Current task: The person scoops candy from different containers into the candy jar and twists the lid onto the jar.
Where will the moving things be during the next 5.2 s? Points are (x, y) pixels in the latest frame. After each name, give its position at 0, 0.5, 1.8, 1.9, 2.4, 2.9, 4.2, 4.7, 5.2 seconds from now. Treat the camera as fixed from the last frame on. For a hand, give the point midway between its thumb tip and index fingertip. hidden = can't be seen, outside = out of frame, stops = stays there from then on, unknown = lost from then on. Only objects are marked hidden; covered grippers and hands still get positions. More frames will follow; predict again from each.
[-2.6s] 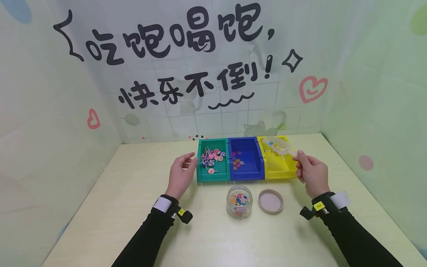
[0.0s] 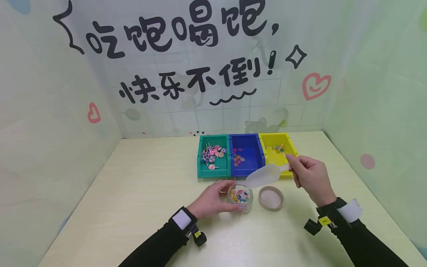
translucent plastic scoop: (267, 175) (264, 173) (264, 140) (266, 140) (261, 138) (244, 140) (216, 159) (214, 155) (213, 154)
left hand: (235, 192) (235, 193) (218, 167) (215, 163) (201, 154) (197, 153) stops
right hand: (282, 163) (280, 163) (275, 158) (274, 157) (270, 157) (253, 153) (220, 161) (215, 160) (215, 161)

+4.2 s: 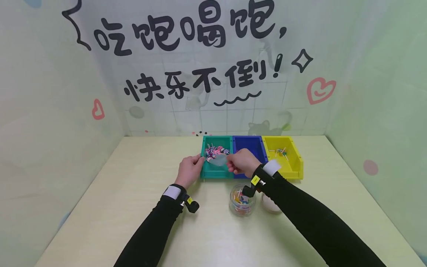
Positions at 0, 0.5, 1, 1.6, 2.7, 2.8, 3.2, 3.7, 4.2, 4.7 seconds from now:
translucent plastic scoop: (220, 159) (218, 156) (217, 154) (218, 152) (214, 152) (215, 153) (219, 153) (225, 150) (229, 147) (233, 143)
scoopful of pink swirl lollipops: hidden hidden hidden hidden hidden hidden (212, 149) (218, 146) (221, 142) (225, 136)
right hand: (224, 161) (219, 161) (218, 162) (219, 159) (217, 159) (218, 159) (223, 161) (230, 160) (235, 158) (242, 154)

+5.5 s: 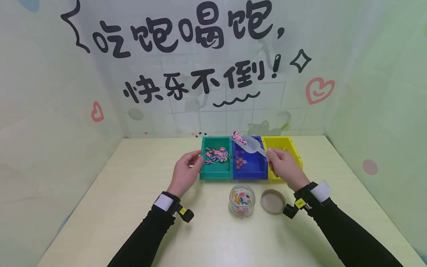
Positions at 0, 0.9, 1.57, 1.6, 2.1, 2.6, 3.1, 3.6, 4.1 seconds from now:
translucent plastic scoop: (250, 145) (274, 155) (279, 166) (279, 167) (272, 181) (268, 188) (262, 187) (264, 184) (267, 171)
scoopful of pink swirl lollipops: (240, 138) (259, 150) (263, 161) (263, 162) (257, 182) (248, 196) (247, 196) (244, 198) hidden
left hand: (201, 154) (231, 185) (237, 195) (237, 195) (237, 195) (237, 195) (237, 196) (237, 196) (234, 184)
right hand: (263, 155) (291, 164) (299, 171) (299, 171) (291, 179) (284, 182) (281, 182) (286, 180) (287, 175)

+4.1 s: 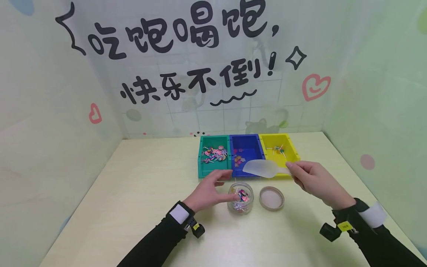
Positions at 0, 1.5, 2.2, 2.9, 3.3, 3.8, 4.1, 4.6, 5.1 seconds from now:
translucent plastic scoop: (264, 168) (260, 146) (253, 159) (244, 160) (241, 157) (242, 153) (243, 149) (248, 144) (255, 141)
scoopful of small pink and orange candies: hidden hidden hidden hidden hidden (238, 151) (238, 145) (245, 141) (252, 139)
left hand: (232, 182) (196, 150) (200, 157) (198, 161) (196, 161) (196, 161) (196, 161) (197, 161) (199, 155)
right hand: (283, 172) (267, 156) (253, 165) (246, 168) (246, 167) (243, 160) (244, 161) (251, 157) (263, 153)

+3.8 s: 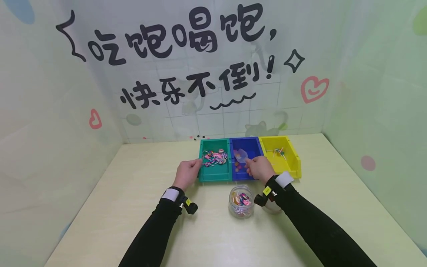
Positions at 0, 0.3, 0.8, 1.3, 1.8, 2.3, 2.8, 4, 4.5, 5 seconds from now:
translucent plastic scoop: (242, 156) (243, 152) (248, 147) (255, 144) (265, 143) (272, 144) (274, 144) (273, 176) (269, 185) (268, 184)
scoopful of small pink and orange candies: (238, 154) (238, 148) (244, 143) (252, 142) (261, 141) (267, 143) (269, 143) (266, 179) hidden hidden
left hand: (196, 165) (196, 165) (197, 164) (199, 159) (195, 157) (201, 161) (217, 172) (235, 196) stops
right hand: (243, 163) (244, 164) (251, 160) (263, 156) (275, 154) (284, 154) (292, 154) (297, 174) (290, 179) (291, 180)

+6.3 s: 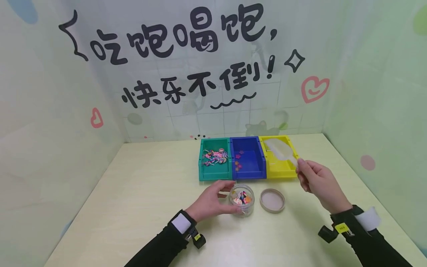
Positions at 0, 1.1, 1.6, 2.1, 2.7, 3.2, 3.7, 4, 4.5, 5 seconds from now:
translucent plastic scoop: (282, 151) (287, 159) (286, 164) (285, 164) (285, 164) (285, 164) (285, 164) (285, 164) (285, 164) hidden
round beige jar lid: (272, 200) (272, 200) (272, 200) (272, 200) (272, 200) (272, 199) (274, 195) (275, 188) (278, 183) (273, 176)
right hand: (291, 167) (289, 167) (291, 174) (302, 164) (269, 188) (267, 199) (269, 193) (271, 186) (274, 178) (269, 171)

